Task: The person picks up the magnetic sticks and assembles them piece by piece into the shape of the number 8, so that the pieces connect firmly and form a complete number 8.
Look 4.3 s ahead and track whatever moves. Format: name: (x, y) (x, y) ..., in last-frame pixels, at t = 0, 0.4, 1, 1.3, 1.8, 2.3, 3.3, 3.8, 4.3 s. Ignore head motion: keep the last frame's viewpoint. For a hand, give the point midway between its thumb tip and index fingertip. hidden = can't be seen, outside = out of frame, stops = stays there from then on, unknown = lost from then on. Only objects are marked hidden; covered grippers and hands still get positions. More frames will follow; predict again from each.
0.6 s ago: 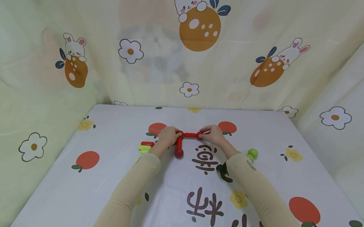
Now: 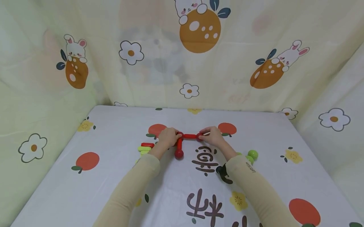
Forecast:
red magnetic stick: (147, 145) (147, 145) (147, 145) (147, 145) (147, 145) (147, 145) (149, 145) (150, 144) (155, 140)
left hand: (187, 135) (187, 135) (187, 134) (186, 134) (177, 127) (164, 131) (153, 143) (154, 142) (159, 139)

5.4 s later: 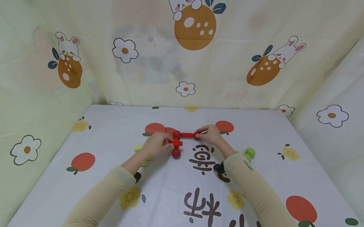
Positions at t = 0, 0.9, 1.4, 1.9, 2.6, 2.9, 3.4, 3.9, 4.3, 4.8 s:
red magnetic stick: (176, 143) (188, 151) stops
left hand: (179, 143) (191, 150) (191, 151) (189, 152) stops
right hand: (202, 132) (202, 132) (202, 132) (201, 133) (201, 132) (202, 132) (204, 133) (210, 136) (222, 142) (234, 147)

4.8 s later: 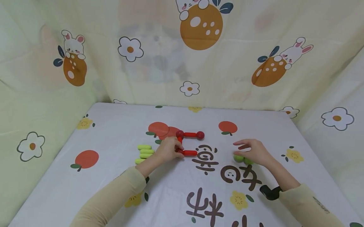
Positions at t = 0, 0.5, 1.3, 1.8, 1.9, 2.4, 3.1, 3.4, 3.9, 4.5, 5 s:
green magnetic ball: (238, 157) (238, 156) (229, 156) (213, 155) (210, 155) (202, 154) stops
left hand: (191, 151) (190, 151) (190, 151) (190, 151) (190, 151) (190, 151) (190, 151) (190, 152) (187, 147) (168, 142) (153, 143)
right hand: (238, 148) (240, 152) (233, 152) (217, 152) (215, 152) (208, 151) stops

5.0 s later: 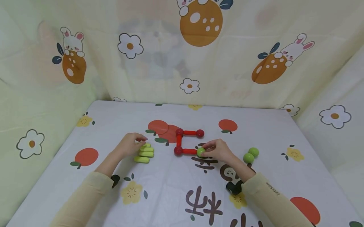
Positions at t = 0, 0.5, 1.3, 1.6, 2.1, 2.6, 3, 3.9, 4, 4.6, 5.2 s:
light green magnetic stick: (146, 145) (145, 145) (149, 141) (160, 137) (174, 137) (186, 136) (189, 138) (198, 140) (199, 140) (201, 140) (202, 141)
left hand: (153, 140) (150, 143) (155, 139) (165, 138) (180, 137) (192, 136) (195, 138) (204, 140) (205, 140) (207, 140) (204, 142)

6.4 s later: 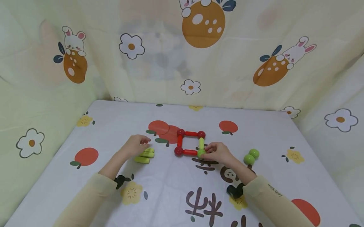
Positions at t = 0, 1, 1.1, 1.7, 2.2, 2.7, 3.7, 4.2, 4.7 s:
light green magnetic stick: (148, 150) (149, 150) (149, 150) (149, 150) (154, 148) (163, 152) (174, 157) (177, 155) (177, 155)
left hand: (157, 142) (155, 147) (155, 148) (156, 147) (161, 146) (170, 150) (181, 155) (184, 153) (183, 153)

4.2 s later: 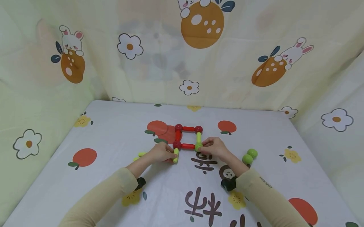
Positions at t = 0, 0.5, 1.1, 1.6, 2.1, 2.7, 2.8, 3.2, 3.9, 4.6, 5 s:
green magnetic ball: (247, 160) (247, 160) (247, 160) (247, 160) (247, 160) (247, 160) (247, 160) (247, 159) (240, 160) (217, 161) (203, 162)
right hand: (206, 145) (206, 145) (208, 146) (222, 144) (240, 144) (250, 149) (251, 151) (250, 154) (243, 157) (222, 157) (209, 159)

